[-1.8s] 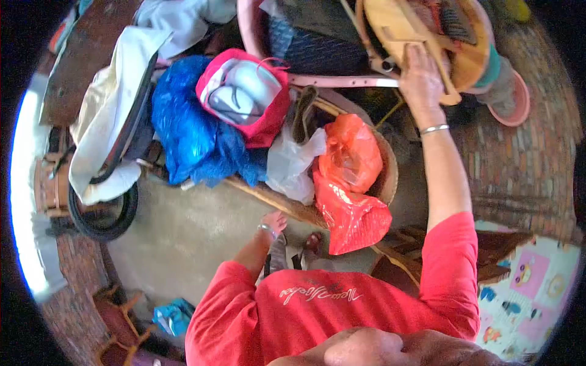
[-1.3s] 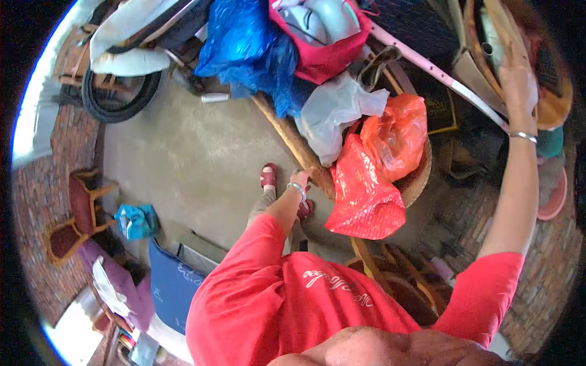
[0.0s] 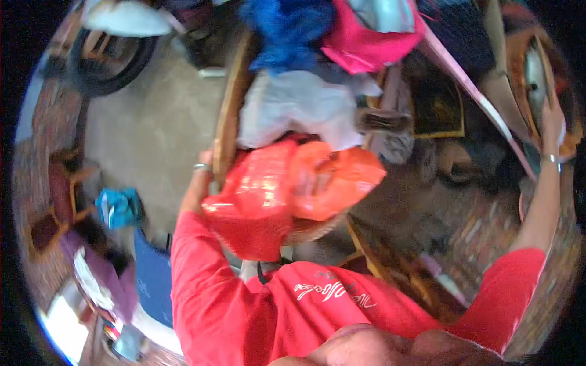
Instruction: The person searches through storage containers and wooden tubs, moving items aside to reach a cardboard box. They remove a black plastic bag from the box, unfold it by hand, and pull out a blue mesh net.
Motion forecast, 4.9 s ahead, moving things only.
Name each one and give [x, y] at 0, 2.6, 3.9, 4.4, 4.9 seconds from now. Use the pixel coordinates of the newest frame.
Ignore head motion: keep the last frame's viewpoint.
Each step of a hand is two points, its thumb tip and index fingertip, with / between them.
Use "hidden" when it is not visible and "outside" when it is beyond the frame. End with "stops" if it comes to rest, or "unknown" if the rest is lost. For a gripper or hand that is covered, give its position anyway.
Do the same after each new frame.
wicker cradle with wooden frame: [298, 124] [263, 80] hidden hidden hidden
wooden bucket lid: [549, 78] hidden [544, 89] hidden hidden
left hand: [212, 138]/[220, 149] [201, 190]/[192, 180] [410, 10]/[415, 15] [424, 12]/[425, 17] [421, 19]/[426, 21]
right hand: [546, 97]/[551, 90] [557, 119]/[559, 111] unknown

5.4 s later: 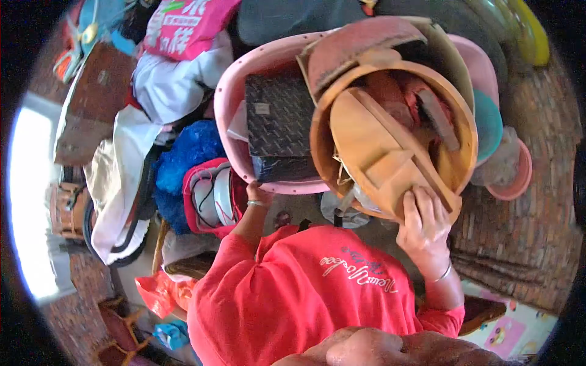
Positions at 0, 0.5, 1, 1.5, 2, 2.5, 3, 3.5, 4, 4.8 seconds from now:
wooden bucket: [394, 142] [394, 142] [394, 142] [396, 155] [377, 144] [357, 95] [380, 123] [397, 144] [390, 152] [387, 165]
wooden bucket lid: [389, 160] [377, 165] [377, 177] [386, 189] [376, 157] [376, 157] [376, 157] [376, 157] [369, 175] [372, 189]
cardboard box: [394, 64] [394, 64] [394, 64] [394, 64] [394, 64] [394, 64] [418, 55] [388, 60] [410, 60] [431, 80]
red woven basket: [362, 46] [362, 46] [362, 46] [362, 46] [362, 46] [362, 46] [362, 46] [362, 46] [357, 47] [385, 49]
left hand: [254, 179]/[264, 173] [260, 184]/[264, 185] [293, 153]/[288, 131] [364, 96]/[390, 63] [364, 92]/[386, 64] [342, 40]/[360, 13] [345, 55]/[353, 23] [309, 94]/[302, 75] [303, 90]/[308, 88] unknown
right hand: [406, 217]/[408, 200] [390, 209]/[384, 187] [379, 233]/[387, 212] [397, 246]/[411, 232] [418, 228]/[413, 212] [428, 194]/[430, 184] [464, 140]/[468, 135] [471, 141]/[468, 143] [464, 119]/[469, 128] [467, 148]/[468, 148]

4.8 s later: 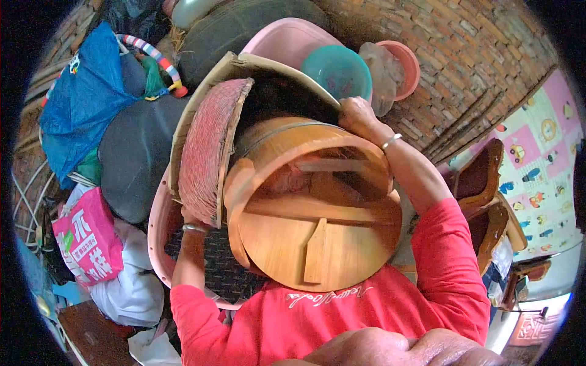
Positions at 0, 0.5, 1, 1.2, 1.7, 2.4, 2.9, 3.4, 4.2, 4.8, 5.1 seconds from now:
wooden bucket: [311, 188] [313, 192] [312, 193] [309, 191] [303, 171] [306, 187] [316, 192] [354, 213] [424, 289] [392, 287] [374, 288]
wooden bucket lid: [318, 242] [333, 239] [328, 234] [325, 238] [319, 198] [323, 226] [325, 244] [390, 281] [432, 332] [399, 305] [383, 300]
cardboard box: [266, 105] [272, 107] [267, 111] [264, 109] [265, 108] [268, 106] [265, 107] [346, 107] [445, 197] [406, 236] [382, 245]
red woven basket: [211, 151] [223, 148] [210, 153] [208, 156] [209, 155] [210, 153] [218, 159] [296, 157] [481, 247] [426, 229] [401, 236]
right hand: [344, 115]/[344, 112] [346, 122]/[345, 119] [333, 114]/[335, 112] [334, 113]/[336, 112] [330, 153]/[317, 128] [325, 103]/[326, 101] [341, 112]/[341, 110] [406, 146]/[405, 142] [477, 258]/[479, 250] [430, 280]/[433, 279] [408, 283]/[409, 284]

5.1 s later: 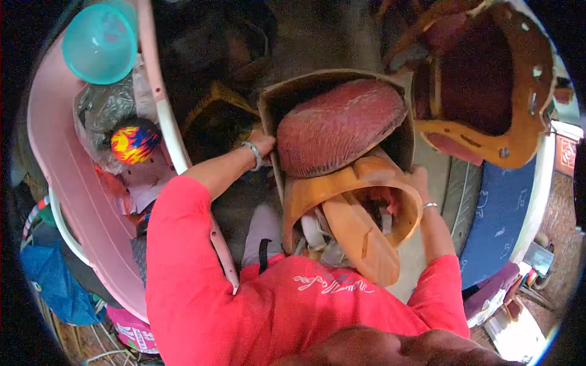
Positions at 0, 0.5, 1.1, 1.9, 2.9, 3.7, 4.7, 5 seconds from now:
wooden bucket: [353, 209] [346, 170] [352, 163] [344, 173] [339, 167] [338, 155] stops
wooden bucket lid: [362, 240] [350, 187] [358, 189] stops
cardboard box: [337, 133] [338, 120] stops
red woven basket: [339, 126] [336, 112] [349, 108] [336, 102] [268, 139] [270, 145] [277, 139] [278, 139]
left hand: [276, 134]/[276, 138] [292, 102]/[288, 105] [342, 127]/[344, 96] [340, 119]/[349, 92] [261, 156]/[233, 134] [269, 171]/[243, 152] [276, 168]/[245, 157] [276, 165]/[247, 152]
right hand: [405, 173]/[409, 172] [392, 147]/[394, 150] [374, 161]/[389, 146] [365, 181]/[380, 167] [377, 191]/[385, 173] [369, 124]/[369, 122] [364, 118]/[363, 113] [362, 118]/[363, 117]

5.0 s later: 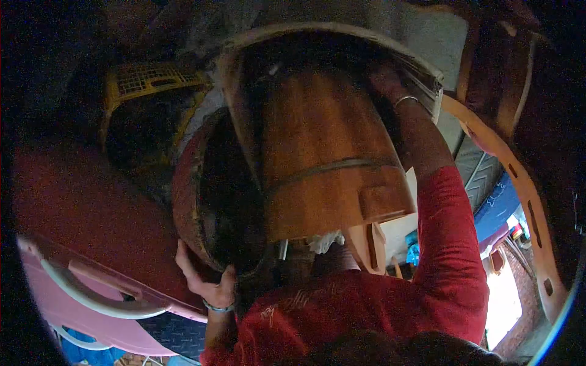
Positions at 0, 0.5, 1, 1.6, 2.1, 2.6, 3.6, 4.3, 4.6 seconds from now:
wooden bucket: [331, 160] [331, 160] [335, 156] [369, 205] [339, 169] [361, 200] [432, 276] [406, 221] [405, 203]
wooden bucket lid: [366, 247] [366, 247] [365, 225] [397, 287] [359, 221] [406, 240] [445, 295] [418, 226] [415, 219]
red woven basket: [220, 192] [194, 200] [193, 89] stops
left hand: [232, 265]/[179, 242] [180, 265]/[143, 248] [279, 232]/[258, 205] [335, 255]/[344, 232] [385, 185]/[408, 145] [380, 163]/[389, 123] [450, 292]/[456, 274] [385, 223]/[381, 211] [384, 211]/[380, 201]
right hand: [370, 76]/[371, 71] [415, 142]/[414, 121] [392, 198]/[397, 182] [392, 221]/[387, 217] [329, 220]/[326, 211] [396, 240]/[388, 241] [439, 292]/[436, 283] [433, 230]/[427, 226] [432, 219]/[426, 217]

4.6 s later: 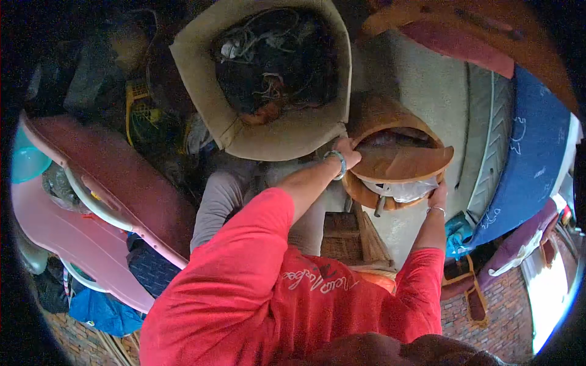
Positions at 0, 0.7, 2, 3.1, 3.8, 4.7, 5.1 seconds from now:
wooden bucket lid: [401, 164] [413, 156] stops
cardboard box: [266, 73] [266, 73] [277, 77] [259, 67] stops
black plastic bag: [275, 59] [275, 59] [249, 67] [228, 104] [144, 185] [321, 348] [441, 312]
left hand: [354, 156]/[352, 148] [250, 129]/[241, 105] [224, 107]/[219, 108] [203, 150]/[202, 143] [121, 225]/[128, 199] outside/[227, 337] [287, 300]/[305, 249]
right hand: [442, 176]/[434, 175] [346, 203]/[344, 198] [268, 105]/[265, 93] [223, 171]/[215, 144] [305, 130]/[305, 131] [273, 309]/[253, 290] [451, 340]/[456, 339]

